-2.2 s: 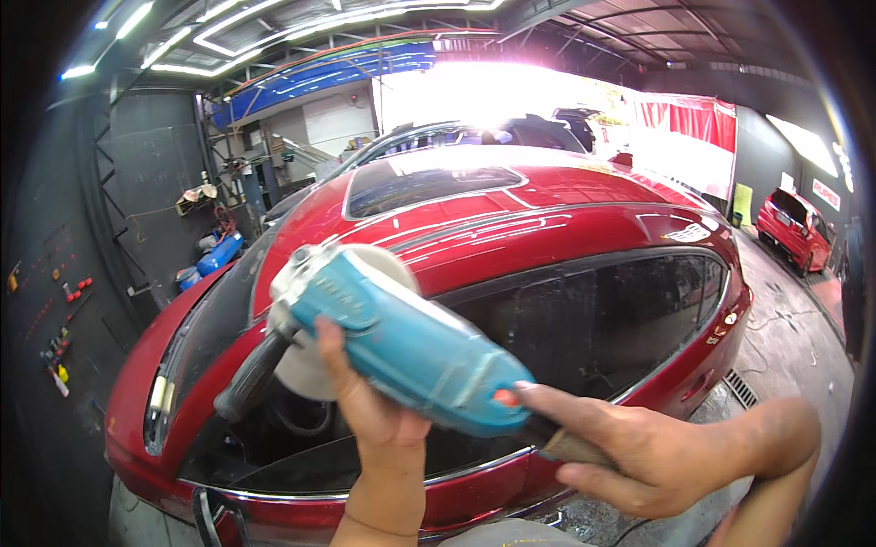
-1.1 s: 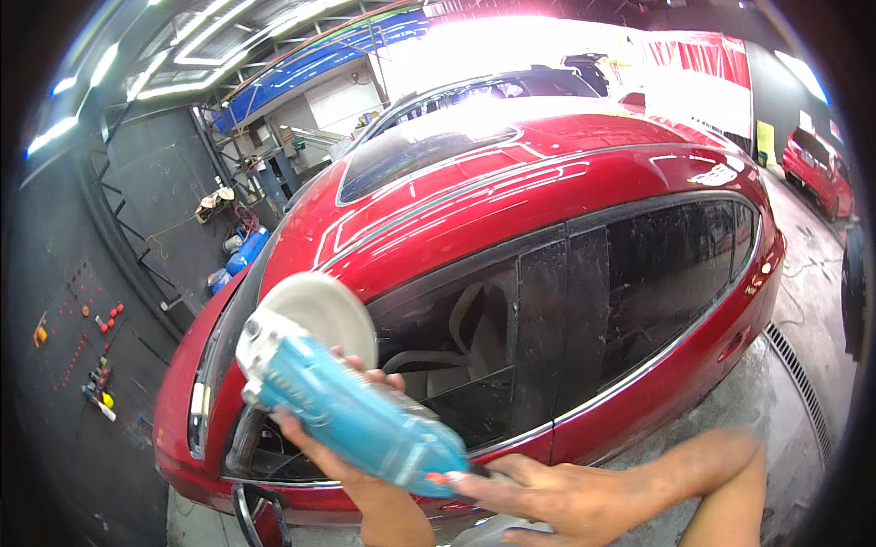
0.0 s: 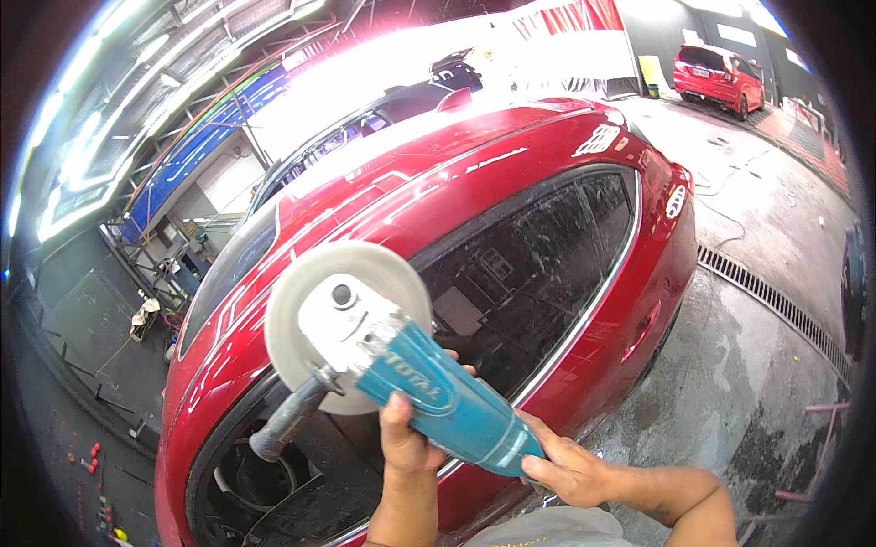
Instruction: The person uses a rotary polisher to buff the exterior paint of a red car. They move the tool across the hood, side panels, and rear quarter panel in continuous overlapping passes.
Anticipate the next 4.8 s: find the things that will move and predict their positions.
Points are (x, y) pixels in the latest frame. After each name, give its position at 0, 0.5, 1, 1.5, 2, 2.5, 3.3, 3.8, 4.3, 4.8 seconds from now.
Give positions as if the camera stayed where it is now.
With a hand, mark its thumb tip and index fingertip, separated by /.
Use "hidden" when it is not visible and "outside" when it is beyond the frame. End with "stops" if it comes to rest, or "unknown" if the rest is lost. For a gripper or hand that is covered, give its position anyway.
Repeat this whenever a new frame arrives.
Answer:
teal rotary polisher: (407, 372) (464, 343) (570, 272) (630, 182) (514, 229) (418, 314) (567, 256) (397, 374) (519, 284) (611, 224)
left hand: (393, 399)/(425, 347) (478, 365)/(492, 322) (598, 276)/(592, 265) (649, 174)/(643, 181) (518, 228)/(526, 217) (401, 345)/(421, 279) (594, 260)/(581, 243) (408, 415)/(400, 330) (558, 288)/(542, 256) (636, 222)/(624, 216)
right hand: (522, 465)/(514, 415) (578, 431)/(561, 385) (658, 349)/(631, 328) (695, 253)/(671, 268) (637, 308)/(605, 280) (564, 380)/(533, 326) (649, 322)/(623, 307) (543, 420)/(512, 361) (618, 374)/(606, 331) (670, 325)/(651, 329)

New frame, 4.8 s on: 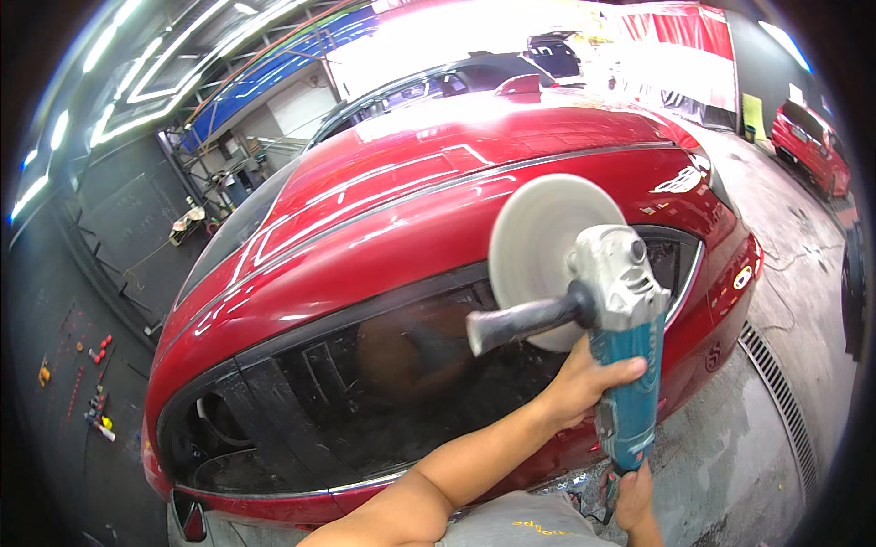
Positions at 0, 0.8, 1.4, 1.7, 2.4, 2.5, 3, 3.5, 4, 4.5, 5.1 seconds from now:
teal rotary polisher: (623, 328) (275, 395) (657, 227) (598, 198) (195, 318) (184, 324) (415, 254) (679, 223) (339, 373) (307, 398) (601, 289)
left hand: (639, 365)/(639, 332) (245, 431)/(289, 356) (678, 201)/(692, 217) (590, 155)/(623, 163) (153, 307)/(195, 246) (144, 316)/(181, 255) (339, 195)/(413, 151) (692, 185)/(697, 191) (277, 366)/(370, 305) (253, 408)/(324, 339) (583, 284)/(618, 279)
right hand: (627, 475)/(618, 453) (443, 523)/(436, 456) (721, 412)/(746, 346) (751, 368)/(758, 272) (265, 388)/(283, 234) (264, 378)/(261, 244) (649, 416)/(674, 225) (778, 380)/(792, 305) outside/(531, 439) (418, 525)/(438, 422) (644, 443)/(634, 380)

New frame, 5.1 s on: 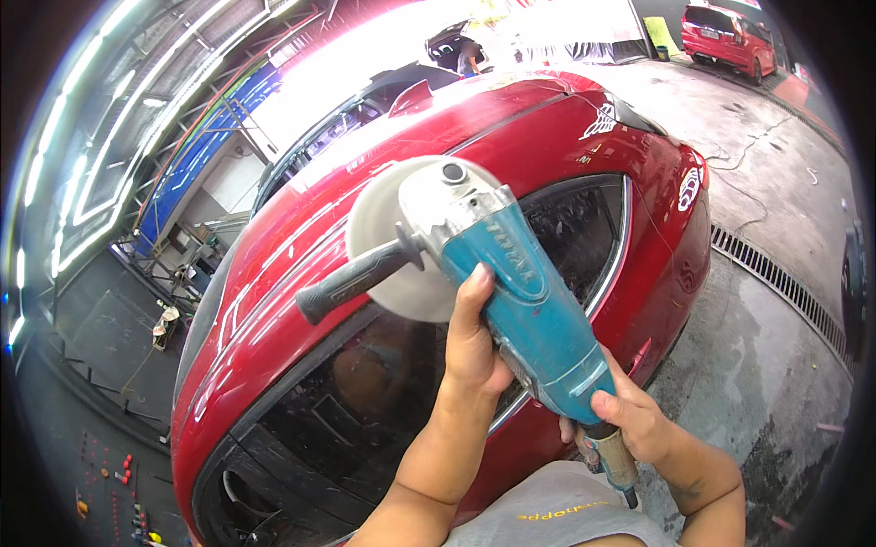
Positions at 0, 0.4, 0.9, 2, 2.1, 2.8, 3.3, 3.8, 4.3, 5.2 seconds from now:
teal rotary polisher: (495, 267) (396, 346) (274, 447) (501, 325) (487, 337) (315, 432) (559, 281) (535, 302) (421, 378) (319, 434)
left hand: (467, 270)/(518, 249) (358, 369)/(416, 307) (246, 484)/(269, 404) (506, 356)/(525, 308) (490, 367)/(511, 314) (294, 473)/(321, 389) (577, 294)/(580, 280) (550, 323)/(558, 298) (411, 425)/(443, 361) (285, 462)/(330, 390)
right hand: (592, 398)/(575, 337) (518, 458)/(517, 385) (381, 531)/(383, 446) (583, 453)/(597, 389) (576, 458)/(589, 391) (471, 508)/(463, 437) (608, 418)/(628, 371) (597, 437)/(617, 384) (524, 492)/(544, 428) (480, 544)/(461, 452)

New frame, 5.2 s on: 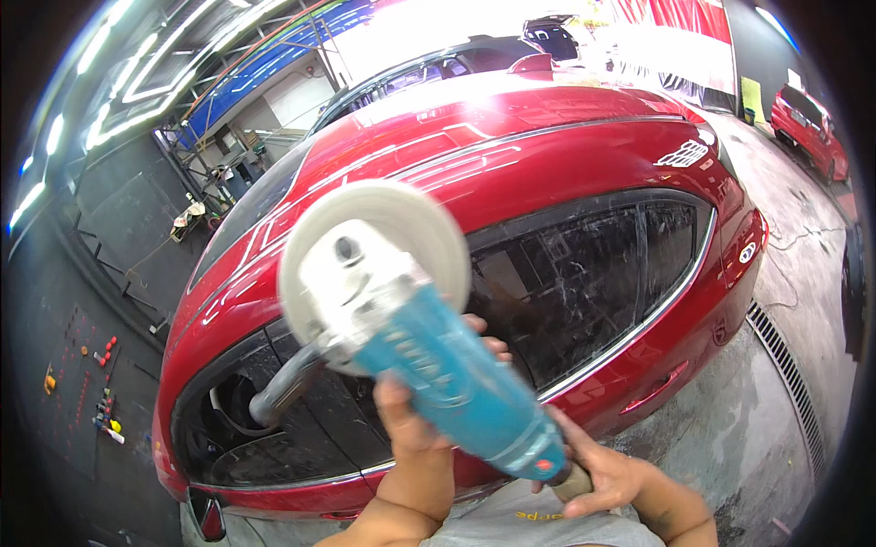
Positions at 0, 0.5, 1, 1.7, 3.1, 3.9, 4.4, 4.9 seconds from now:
teal rotary polisher: (418, 349) (637, 232) (376, 317) (376, 307) (317, 359) (586, 273) (290, 381) (493, 337)
left hand: (378, 374)/(446, 301) (656, 231)/(661, 234) (339, 342)/(410, 277) (331, 347)/(405, 273) (276, 407)/(328, 312) (606, 326)/(609, 288) (257, 422)/(305, 337) (504, 405)/(518, 326)
right hand: (560, 506)/(549, 406) (690, 416)/(663, 388) (562, 506)/(545, 393) (572, 540)/(559, 414) (506, 511)/(480, 415) (636, 450)/(623, 424) (441, 510)/(443, 414) (571, 472)/(573, 422)

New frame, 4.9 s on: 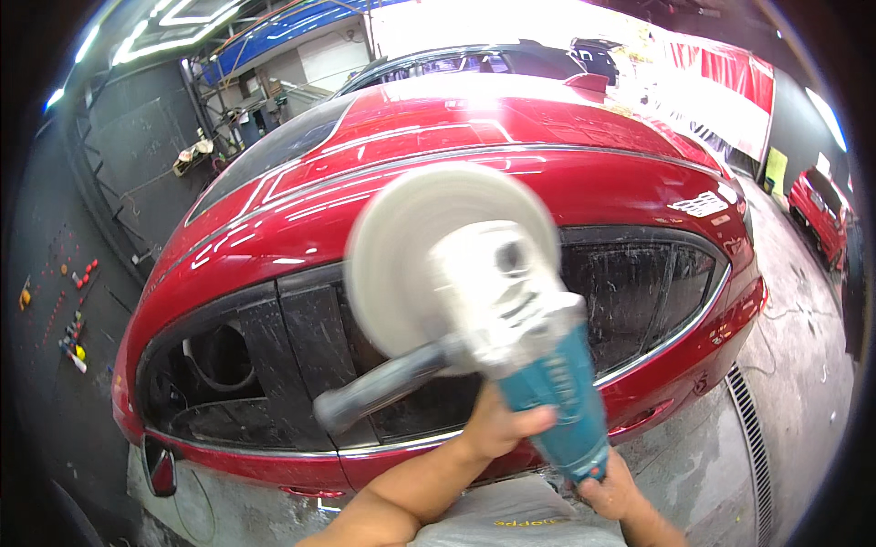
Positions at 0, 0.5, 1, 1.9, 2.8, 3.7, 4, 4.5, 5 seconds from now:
teal rotary polisher: (527, 342) (568, 349) (268, 398) (663, 321) (662, 333) (565, 315) (610, 291) (735, 267) (610, 296)
left hand: (550, 415)/(559, 336) (584, 409)/(583, 342) (238, 439)/(282, 349) (689, 348)/(683, 333) (692, 364)/(685, 338) (515, 344)/(555, 272) (581, 303)/(603, 259) (747, 251)/(743, 266) (560, 291)/(609, 261)
right hand: (575, 486)/(575, 438) (587, 479)/(586, 453) (415, 508)/(410, 419) (651, 447)/(652, 414) (666, 444)/(677, 406) (630, 488)/(622, 392) (661, 484)/(652, 399) (728, 426)/(730, 373) (647, 500)/(639, 414)

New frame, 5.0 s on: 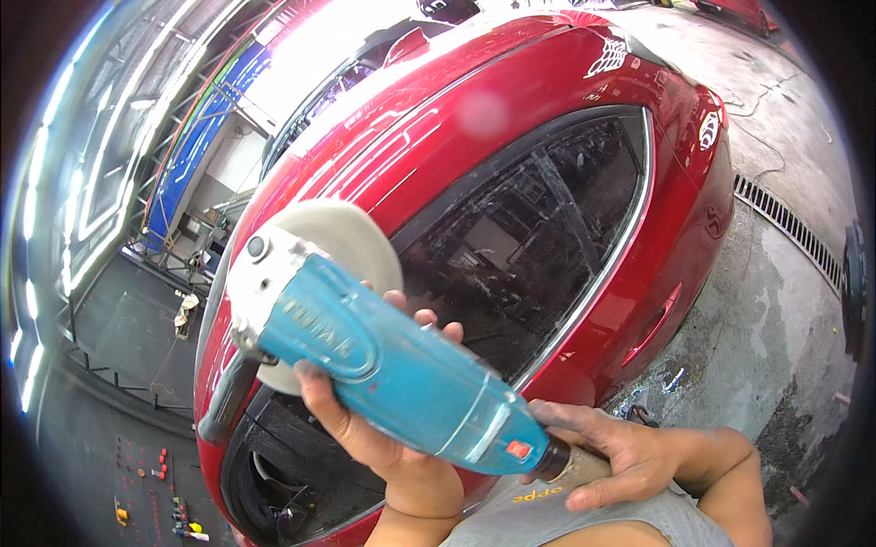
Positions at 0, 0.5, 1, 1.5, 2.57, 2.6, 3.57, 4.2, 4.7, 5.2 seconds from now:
teal rotary polisher: (349, 342) (354, 387) (598, 123) (374, 296) (528, 228) (503, 253) (568, 246) (404, 405) (262, 471) (468, 179)
left hand: (293, 375)/(362, 291) (321, 433)/(367, 332) (611, 95)/(623, 107) (318, 312)/(395, 234) (553, 258)/(577, 235) (522, 287)/(554, 249) (601, 292)/(602, 261) (402, 462)/(411, 350) (253, 504)/(254, 427) (446, 197)/(493, 160)
right hand: (566, 505)/(525, 404) (581, 478)/(535, 386) (743, 301)/(734, 232) (662, 471)/(638, 286) (686, 414)/(692, 317) (671, 433)/(679, 332) (658, 397)/(652, 366) (552, 469)/(543, 384) (421, 526)/(369, 455) (677, 379)/(710, 246)

